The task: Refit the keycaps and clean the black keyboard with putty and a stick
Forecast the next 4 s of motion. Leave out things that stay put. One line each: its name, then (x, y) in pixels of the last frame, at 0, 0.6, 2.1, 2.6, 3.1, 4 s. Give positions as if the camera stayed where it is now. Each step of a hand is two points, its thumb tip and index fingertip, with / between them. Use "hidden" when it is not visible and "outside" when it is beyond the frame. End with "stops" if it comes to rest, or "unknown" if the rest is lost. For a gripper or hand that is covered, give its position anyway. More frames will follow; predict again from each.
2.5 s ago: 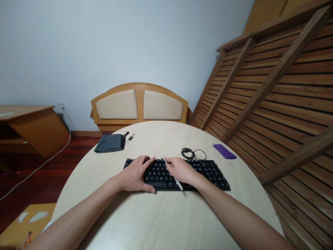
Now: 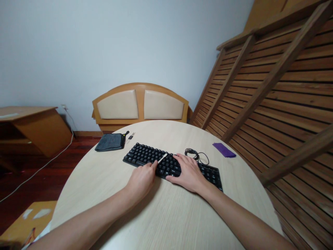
white cleaning stick: (158, 163) (154, 166) (150, 174) (144, 170) (150, 168) (151, 168)
left hand: (149, 172)/(155, 163) (145, 174)/(152, 165) (140, 183)/(147, 173) (137, 178)/(143, 171) (142, 176)/(148, 166) (145, 175)/(149, 169)

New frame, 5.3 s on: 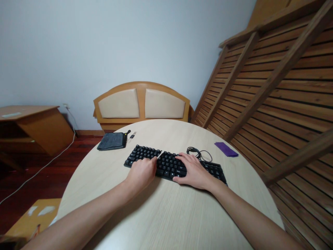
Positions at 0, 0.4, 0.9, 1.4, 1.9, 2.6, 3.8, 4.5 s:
white cleaning stick: (156, 159) (154, 157) (154, 160) (156, 167) (157, 170) (151, 177) (150, 160) (153, 159)
left hand: (153, 163)/(155, 162) (151, 161)/(153, 158) (151, 164)/(153, 163) (149, 174)/(153, 170) (149, 178)/(154, 171) (141, 187)/(149, 177) (148, 163)/(148, 166) (147, 165)/(152, 157)

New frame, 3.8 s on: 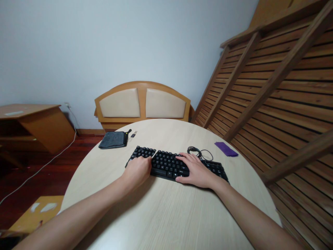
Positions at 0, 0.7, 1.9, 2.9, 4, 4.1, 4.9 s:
white cleaning stick: (151, 158) (154, 157) (139, 167) (158, 157) (142, 169) (141, 169) (160, 158)
left hand: (148, 162)/(148, 165) (148, 163)/(153, 156) (132, 171)/(138, 167) (153, 161)/(157, 158) (134, 173)/(142, 169) (132, 173)/(139, 170) (157, 161)/(160, 158)

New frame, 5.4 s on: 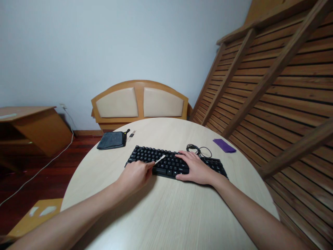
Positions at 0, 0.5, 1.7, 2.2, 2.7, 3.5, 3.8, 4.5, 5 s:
black keyboard: (175, 163) (176, 163) (187, 167) stops
white cleaning stick: (155, 164) (145, 171) (154, 166) (147, 171) (142, 178) (154, 157) (154, 161) (150, 166) (150, 170)
left hand: (149, 169)/(153, 165) (139, 174)/(145, 170) (147, 173)/(152, 166) (138, 178)/(145, 171) (133, 185)/(140, 179) (150, 162)/(154, 157) (149, 168)/(153, 162) (143, 174)/(149, 165) (140, 181)/(148, 170)
right hand: (177, 178)/(175, 156) (177, 178)/(174, 157) (192, 181)/(183, 157) stops

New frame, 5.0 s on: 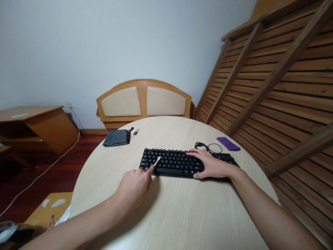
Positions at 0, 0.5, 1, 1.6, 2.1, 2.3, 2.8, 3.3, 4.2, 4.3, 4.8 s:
white cleaning stick: (153, 166) (152, 172) (148, 175) (147, 167) (147, 170) (149, 172) (150, 151) (151, 153) (145, 152) (146, 151) (143, 153)
left hand: (144, 177)/(151, 167) (140, 184)/(149, 172) (136, 187)/(146, 174) (138, 178)/(145, 168) (137, 181)/(145, 171) (138, 184)/(146, 173) (146, 156)/(150, 150) (149, 156)/(150, 154) (142, 155)/(145, 153) (142, 155)/(145, 152) (139, 158)/(142, 154)

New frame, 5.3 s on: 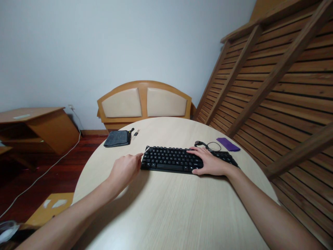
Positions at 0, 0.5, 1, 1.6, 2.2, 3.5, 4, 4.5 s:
white cleaning stick: (142, 155) (146, 157) (150, 157) (151, 153) (153, 158) (138, 158) (134, 166) (138, 165)
left hand: (138, 160)/(141, 155) (143, 162)/(145, 159) (146, 162)/(149, 157) (148, 156)/(150, 154) (148, 161)/(151, 158) (132, 164)/(136, 158) (127, 173)/(131, 167) (130, 170)/(136, 166)

